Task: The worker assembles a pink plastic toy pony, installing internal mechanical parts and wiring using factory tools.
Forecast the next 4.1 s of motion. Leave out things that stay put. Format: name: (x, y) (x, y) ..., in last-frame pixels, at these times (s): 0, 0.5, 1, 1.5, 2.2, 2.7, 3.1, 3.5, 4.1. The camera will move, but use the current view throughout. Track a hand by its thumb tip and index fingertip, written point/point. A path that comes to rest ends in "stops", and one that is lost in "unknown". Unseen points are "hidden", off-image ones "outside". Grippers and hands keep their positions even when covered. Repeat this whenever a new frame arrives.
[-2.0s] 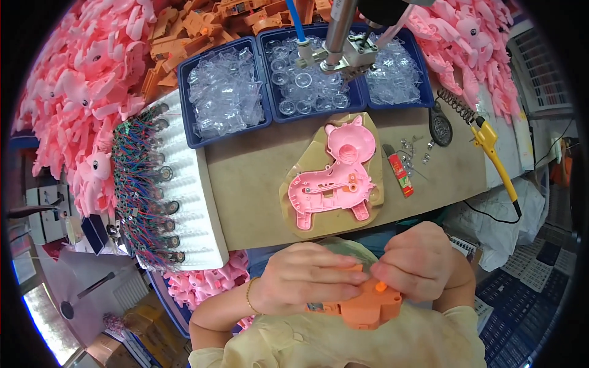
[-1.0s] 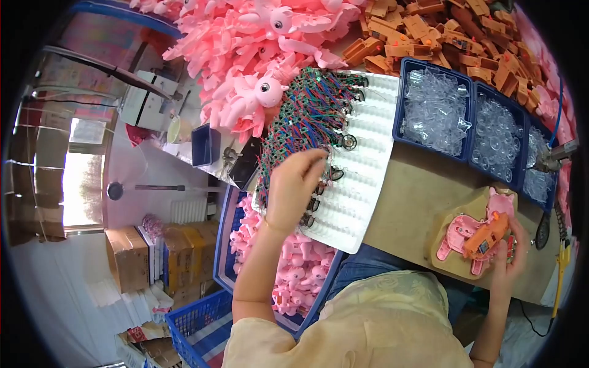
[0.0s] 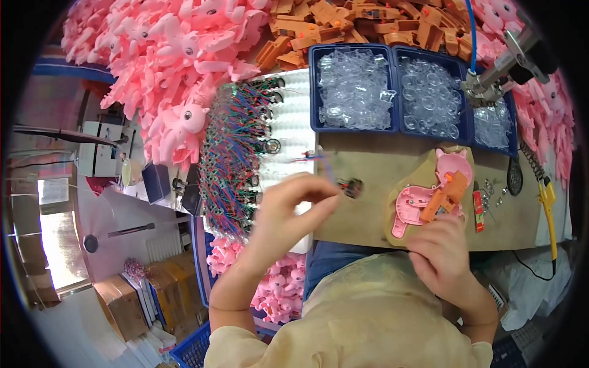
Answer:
colored wire harness with speaker: (331, 179) (370, 216) (400, 265) (414, 203) (405, 224) (389, 205) hidden hidden hidden
colored wire harness with speaker: (318, 161) (369, 171) (321, 176) hidden hidden hidden hidden hidden hidden
left hand: (333, 204)/(335, 194) (356, 190)/(354, 170) (307, 184)/(312, 172) (346, 224)/(347, 198) (393, 243)/(392, 233) (379, 203)/(380, 198) (378, 221)/(378, 221) (380, 191)/(375, 182) (338, 222)/(340, 218)
right hand: (417, 254)/(414, 245) (386, 233)/(382, 220) (425, 281)/(426, 284) (424, 231)/(424, 225) (420, 202)/(416, 190) (422, 221)/(427, 211) (418, 221)/(405, 221) (385, 209)/(378, 205) (365, 214)/(361, 209)

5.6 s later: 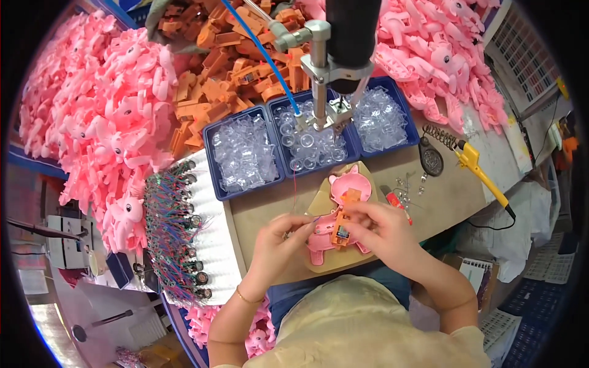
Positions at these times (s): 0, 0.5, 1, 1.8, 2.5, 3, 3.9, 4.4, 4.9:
colored wire harness with speaker: (308, 219) (326, 234) (299, 240) (291, 241) (290, 242) (290, 242) (291, 241) (321, 256) (298, 232)
yellow soldering iron: (469, 158) (469, 158) (469, 158) (462, 239) (394, 284) (389, 281) (399, 286) (412, 268) (409, 264)
left hand: (310, 226)/(309, 223) (319, 241)/(318, 235) (299, 230)/(300, 229) (336, 253)/(335, 249) (339, 250)/(337, 250) (340, 249)/(339, 250) (342, 250)/(338, 252) (336, 252)/(334, 246) (334, 248)/(333, 245)
right hand: (350, 224)/(348, 215) (343, 238)/(345, 231) (476, 190)/(486, 172) (480, 261)/(491, 227) (403, 308)/(403, 275) (404, 306)/(403, 276) (409, 308)/(402, 278) (418, 301)/(434, 269) (411, 297)/(421, 271)

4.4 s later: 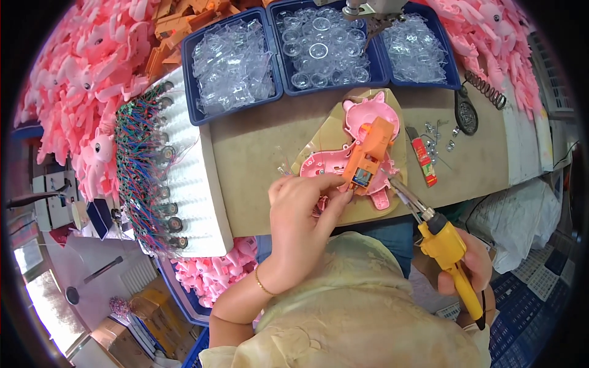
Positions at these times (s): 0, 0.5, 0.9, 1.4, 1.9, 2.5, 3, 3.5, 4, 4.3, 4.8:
colored wire harness with speaker: (322, 202) (294, 166) (318, 203) (292, 170) (292, 169) (293, 167) (331, 201) (292, 174) stops
yellow soldering iron: (444, 245) (433, 236) (445, 239) (431, 247) (423, 244) (444, 236) (452, 234) (441, 244) (432, 249) (424, 254) (417, 256)
right hand: (433, 282)/(462, 249) (425, 274)/(446, 247) (439, 280)/(470, 245) (420, 288)/(450, 258) (412, 282)/(440, 256) (437, 280)/(471, 243) (441, 283)/(475, 244) (435, 294)/(465, 253) (425, 293)/(458, 250) (415, 291)/(446, 262) (411, 285)/(423, 245)

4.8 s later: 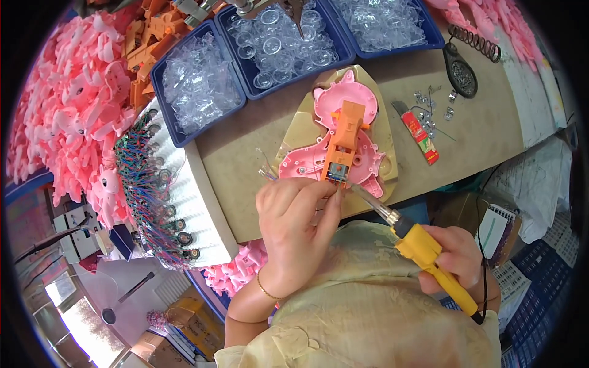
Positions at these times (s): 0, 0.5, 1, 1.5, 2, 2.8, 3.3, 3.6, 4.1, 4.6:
orange plastic gearbox: (343, 142) (343, 142) (343, 142) (343, 142) (353, 119) (326, 139) stops
colored wire harness with speaker: (271, 176) (272, 177) (272, 175) (272, 176) (365, 139) hidden hidden hidden hidden hidden
yellow soldering iron: (419, 247) (424, 245) (422, 250) (459, 218) (504, 178) (456, 196) (432, 213) (423, 224) (423, 226) (471, 207)
left hand: (331, 195)/(329, 194) (333, 196)/(330, 193) (334, 195)/(331, 192) (332, 195)/(330, 186) (354, 152)/(357, 136) (342, 177)/(341, 170) (340, 176)/(336, 176) (340, 174)/(337, 175) (341, 175)/(335, 177) (347, 175)/(343, 169)
right hand: (417, 278)/(422, 235) (418, 283)/(447, 254) (420, 277)/(433, 260) (453, 268)/(479, 211) (500, 220)/(516, 181) (454, 258)/(484, 208) (425, 265)/(454, 236) (419, 264)/(427, 225) (415, 270)/(440, 247) (448, 273)/(473, 215)

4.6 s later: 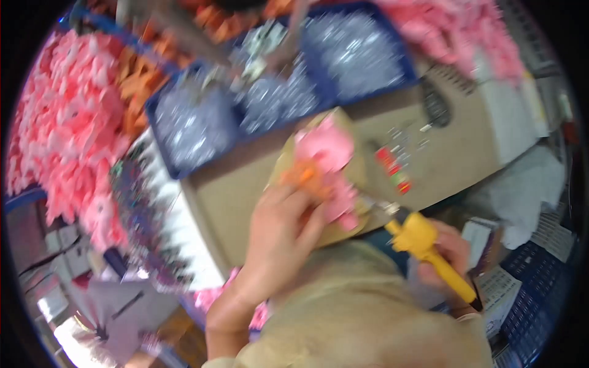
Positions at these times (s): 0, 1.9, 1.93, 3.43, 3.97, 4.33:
colored wire harness with speaker: hidden (277, 215) (276, 215) (280, 194) (269, 162) (268, 192)
yellow soldering iron: (415, 236) (472, 112) stops
left hand: (320, 210)/(316, 206) (283, 230)/(276, 210) (280, 229)/(275, 211) (284, 245)/(279, 215) (283, 242)/(277, 216) (270, 210)/(262, 201)
right hand: (413, 285)/(430, 235) (316, 209)/(302, 198) (305, 213)/(289, 202) (297, 212)/(293, 204) (295, 212)/(282, 194) (334, 190)/(332, 171)

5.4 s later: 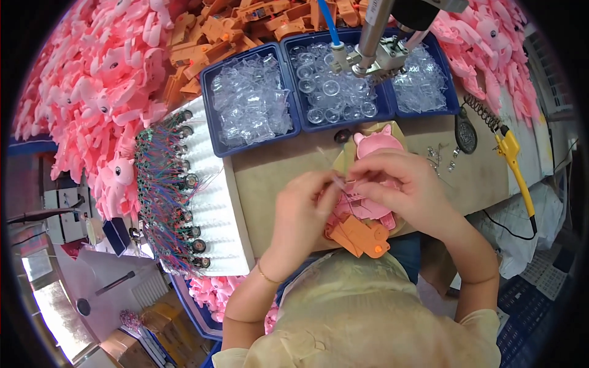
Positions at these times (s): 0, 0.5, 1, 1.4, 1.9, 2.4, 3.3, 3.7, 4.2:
orange plastic gearbox: (360, 236) (360, 236) (360, 236) (360, 236) (360, 236) (352, 242) (363, 199) (363, 200) (376, 189)
colored wire harness with speaker: (342, 189) (328, 187) (331, 187) (333, 188) (345, 196) (326, 187) (327, 188) (326, 193) (334, 193)
left hand: (337, 191)/(335, 179) (321, 187)/(324, 183) (322, 186)/(324, 181) (320, 187)/(322, 188) (337, 205)/(340, 189) (329, 200)/(329, 193) (342, 220)/(343, 207) (327, 211)/(321, 200) (328, 198)/(325, 189)
right hand: (367, 187)/(362, 173) (363, 209)/(362, 198) (365, 194)/(365, 187) (365, 190)/(367, 185) (359, 204)/(362, 194) (353, 253)/(365, 230) (382, 205)/(365, 191) (378, 209)/(366, 191) (501, 196)/(500, 184)

